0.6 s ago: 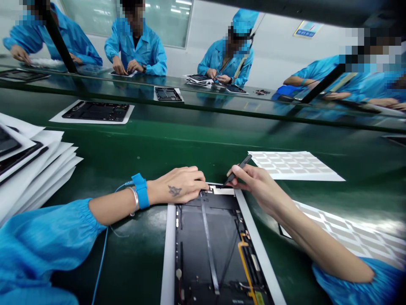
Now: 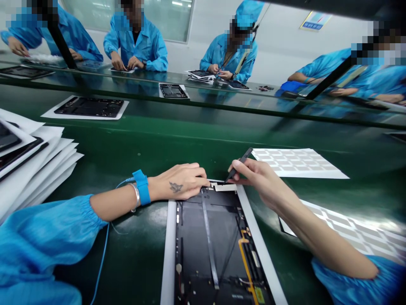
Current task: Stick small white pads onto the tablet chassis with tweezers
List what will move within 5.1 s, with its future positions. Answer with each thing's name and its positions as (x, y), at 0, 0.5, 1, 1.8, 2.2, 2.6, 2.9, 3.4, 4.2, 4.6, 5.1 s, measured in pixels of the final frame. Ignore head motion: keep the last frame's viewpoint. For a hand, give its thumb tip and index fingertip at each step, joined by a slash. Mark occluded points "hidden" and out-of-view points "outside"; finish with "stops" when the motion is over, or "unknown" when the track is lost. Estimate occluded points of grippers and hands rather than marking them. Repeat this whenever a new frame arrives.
black tweezers: (239, 165) (238, 165) (238, 165) (248, 164) (242, 176) (242, 182) (240, 187) (263, 176) (275, 170) (221, 185) (223, 188)
left hand: (202, 185)/(206, 187) (202, 186)/(206, 187) (202, 185)/(206, 187) (200, 185)/(212, 185) (200, 184)/(211, 185) (199, 184)/(211, 185) (199, 185)/(209, 185) (200, 186)/(218, 187) (219, 188)/(234, 187) (201, 189)/(204, 188) (201, 189)/(202, 189)
right hand: (230, 160)/(232, 173) (230, 160)/(234, 173) (230, 160)/(233, 174) (237, 162)/(236, 173) (232, 175)/(227, 183) (231, 181)/(225, 182) (232, 186)/(224, 185) (256, 171)/(249, 178) (266, 168)/(253, 171) (222, 185)/(219, 191) (229, 187)/(227, 193)

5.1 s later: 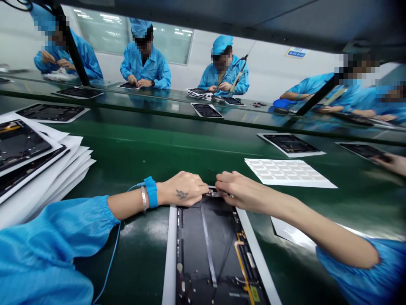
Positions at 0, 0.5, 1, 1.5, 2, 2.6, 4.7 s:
black tweezers: (219, 193) (226, 208) (225, 200) (237, 199) (226, 196) (284, 187) (376, 219)
black tablet chassis on white sheet: (214, 247) (214, 247) (214, 247) (214, 247) (214, 248) (204, 145) (168, 123)
black tablet chassis on white sheet: (290, 143) (290, 143) (290, 143) (290, 143) (290, 143) (290, 143) (220, 201)
left hand: (200, 193)/(201, 194) (201, 191)/(203, 193) (201, 190)/(202, 192) (205, 186)/(205, 183) (203, 184)/(198, 187) (176, 124)/(172, 125) (181, 220)/(204, 223)
right hand: (225, 192)/(224, 198) (228, 203)/(215, 199) (223, 198)/(210, 193) (232, 196)/(223, 198) (222, 196)/(209, 192) (281, 179)/(271, 187) (376, 227)/(307, 200)

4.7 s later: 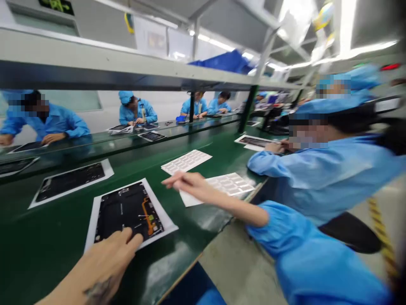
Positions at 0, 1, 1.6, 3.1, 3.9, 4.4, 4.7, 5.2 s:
black tweezers: (178, 180) (207, 174) (204, 174) (136, 188) (134, 189) (134, 189) (135, 189) (139, 188)
black tablet chassis on white sheet: (127, 218) (138, 251) stops
left hand: (111, 258)/(134, 245) (198, 199)/(205, 192) (198, 199)/(206, 193) (118, 216)/(127, 214) (120, 215)/(126, 217) (121, 215)/(127, 216) (120, 216)/(126, 216) (118, 215)/(129, 213)
right hand: (171, 186)/(162, 187) (204, 173)/(205, 178) (200, 172)/(203, 179) (127, 188)/(138, 195) (124, 190)/(137, 195) (125, 191)/(137, 196) (125, 191)/(137, 196) (131, 191)/(141, 197)

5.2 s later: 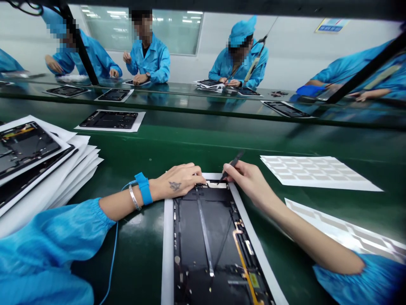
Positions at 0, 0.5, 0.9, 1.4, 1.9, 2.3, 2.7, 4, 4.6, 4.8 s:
black tweezers: (232, 166) (241, 175) (228, 178) (228, 181) (247, 196) (244, 204) (244, 202) (213, 183) (215, 187) (230, 188)
left hand: (194, 180)/(205, 184) (196, 181)/(204, 185) (196, 181)/(204, 185) (195, 181)/(203, 185) (195, 181)/(207, 185) (196, 182)/(208, 185) (196, 182)/(207, 186) (194, 184)/(196, 188) (194, 186)/(198, 189) (194, 185)/(199, 188)
right hand: (222, 165)/(226, 176) (231, 173)/(225, 176) (218, 179)/(215, 182) (217, 181)/(212, 183) (236, 194)/(228, 192) (234, 199)/(223, 196) (233, 198)/(225, 195) (215, 183)/(215, 190) (223, 184)/(219, 190) (226, 187)/(218, 190)

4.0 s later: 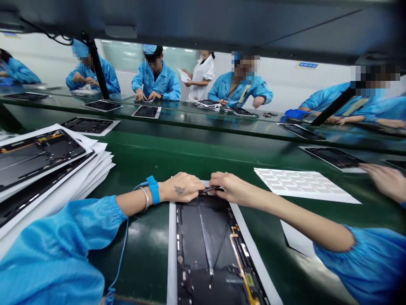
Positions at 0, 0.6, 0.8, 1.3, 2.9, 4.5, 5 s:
black tweezers: (213, 189) (214, 193) (227, 193) (231, 196) (246, 185) hidden (256, 162)
black tablet chassis on white sheet: (212, 242) (212, 242) (212, 242) (212, 242) (203, 212) (149, 134) (149, 134)
small white adhesive pad: (215, 192) (215, 192) (215, 192) (215, 192) (205, 169) hidden hidden
left hand: (195, 189)/(197, 193) (196, 191)/(199, 194) (196, 191)/(200, 194) (196, 190)/(201, 194) (190, 166)/(187, 167) unknown
right hand: (214, 189)/(214, 195) (221, 191)/(218, 196) (224, 193)/(217, 196) (228, 195)/(218, 196) (240, 182)/(229, 178) unknown

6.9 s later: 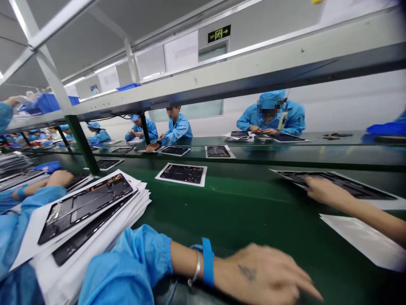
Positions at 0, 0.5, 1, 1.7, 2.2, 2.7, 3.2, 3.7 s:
black tweezers: hidden (327, 290) hidden outside outside outside outside (276, 222)
black tablet chassis on white sheet: (333, 185) (263, 236) (248, 291) outside stops
small white adhesive pad: hidden hidden hidden hidden hidden outside outside (264, 244)
left hand: (293, 291)/(315, 297) (254, 265)/(261, 274) outside outside outside outside (259, 222)/(254, 223) (237, 233)/(246, 239)
right hand: (309, 184)/(311, 188) (319, 288)/(310, 286) unknown

